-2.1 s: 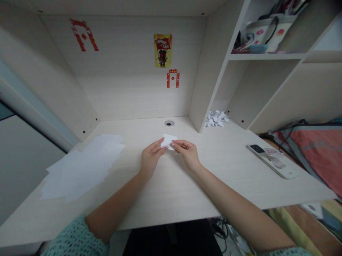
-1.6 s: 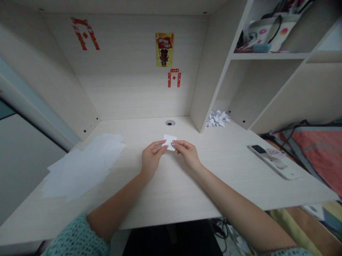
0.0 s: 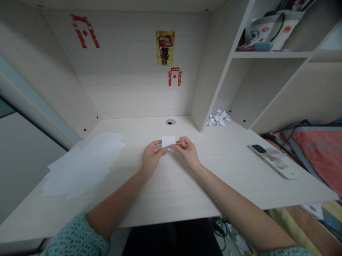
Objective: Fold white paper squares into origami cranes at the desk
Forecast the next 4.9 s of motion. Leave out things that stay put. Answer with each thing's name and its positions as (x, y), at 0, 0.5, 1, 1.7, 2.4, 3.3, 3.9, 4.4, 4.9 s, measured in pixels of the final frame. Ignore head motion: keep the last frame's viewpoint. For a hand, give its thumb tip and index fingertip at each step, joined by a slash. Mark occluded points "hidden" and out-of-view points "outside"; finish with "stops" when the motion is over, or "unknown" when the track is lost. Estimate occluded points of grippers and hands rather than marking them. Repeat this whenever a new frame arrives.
small folded white paper: (168, 142) (169, 143) (170, 150) (167, 144) (169, 143) (169, 145) (166, 142) stops
left hand: (169, 148)/(165, 142) (169, 148)/(165, 142) (170, 149)/(171, 149) (164, 145)/(162, 137) (168, 148)/(167, 138) (168, 147)/(168, 141) stops
right hand: (173, 146)/(181, 144) (176, 143)/(182, 144) (175, 147)/(172, 145) (175, 144)/(171, 141) (172, 149)/(170, 139) (172, 145)/(171, 144) stops

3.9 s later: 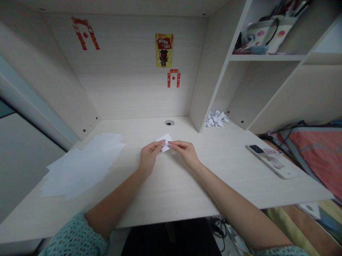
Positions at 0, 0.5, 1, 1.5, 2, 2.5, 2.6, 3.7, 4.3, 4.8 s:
left hand: (164, 145)/(165, 141) (165, 145)/(166, 142) (164, 145)/(165, 142) (166, 146)/(163, 140) (166, 146)/(162, 142) (164, 145)/(156, 148) stops
right hand: (171, 147)/(169, 143) (171, 146)/(170, 143) (171, 146)/(171, 143) (171, 146)/(171, 143) (171, 146)/(170, 143) (171, 146)/(171, 144) (171, 146)/(173, 145) (172, 145)/(176, 144) (172, 146)/(175, 140) (173, 144)/(170, 143)

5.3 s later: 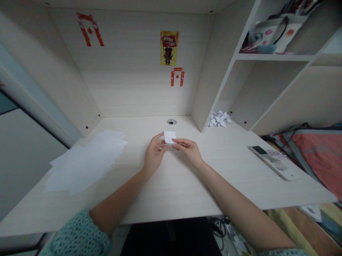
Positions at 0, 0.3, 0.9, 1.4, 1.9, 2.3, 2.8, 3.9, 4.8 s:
left hand: (169, 147)/(163, 134) (169, 147)/(169, 141) (167, 146)/(168, 142) (169, 145)/(165, 142) (167, 145)/(161, 147) (168, 145)/(161, 144) (168, 145)/(159, 145) (166, 145)/(162, 144) (165, 144)/(160, 142)
right hand: (174, 146)/(173, 141) (174, 146)/(172, 143) (173, 146)/(173, 144) (172, 146)/(172, 145) (173, 145)/(173, 144) (173, 146)/(174, 145) (174, 146)/(177, 146) (171, 149)/(172, 143) (172, 147)/(171, 148)

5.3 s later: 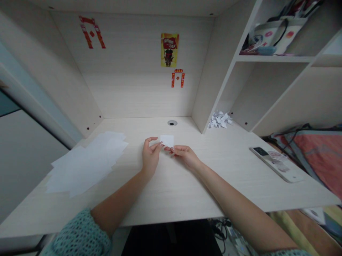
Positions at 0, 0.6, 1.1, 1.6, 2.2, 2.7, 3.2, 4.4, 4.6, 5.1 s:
small folded white paper: (167, 141) (172, 151) (172, 149) (175, 150) (170, 147) (173, 144) stops
left hand: (163, 144)/(157, 140) (169, 150)/(168, 141) (170, 148)/(169, 142) (171, 149)/(172, 144) (165, 144)/(164, 139) (168, 146)/(170, 142) (168, 146)/(169, 142) (168, 145)/(164, 137) (168, 145)/(165, 137) (165, 142)/(162, 135)
right hand: (172, 150)/(167, 149) (173, 148)/(175, 141) (175, 146)/(173, 141) (177, 144)/(178, 148) (173, 152)/(169, 142) (174, 148)/(172, 142) (175, 146)/(173, 146) stops

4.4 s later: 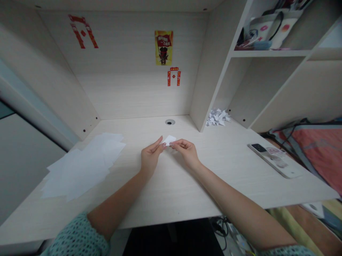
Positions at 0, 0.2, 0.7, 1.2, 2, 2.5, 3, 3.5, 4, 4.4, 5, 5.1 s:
small folded white paper: (169, 141) (169, 141) (169, 142) (169, 142) (170, 144) (169, 143) (171, 142) (171, 142) (170, 141) (171, 142) (175, 146) (176, 146)
left hand: (165, 145)/(161, 137) (165, 145)/(161, 137) (161, 142)/(159, 135) (166, 146)/(165, 141) (169, 149)/(168, 145) (168, 148)/(166, 142) (168, 149)/(169, 153) (169, 149)/(170, 152) (169, 148)/(170, 152) (170, 150)/(170, 155) (172, 153)/(172, 159) (173, 154)/(173, 158)
right hand: (172, 145)/(172, 145) (172, 144)/(172, 144) (172, 144)/(173, 144) (172, 145)/(174, 141) (173, 145)/(178, 139) (172, 148)/(175, 136) (173, 145)/(174, 138) (171, 147)/(172, 150) (175, 143)/(172, 149) (175, 143)/(173, 150) stops

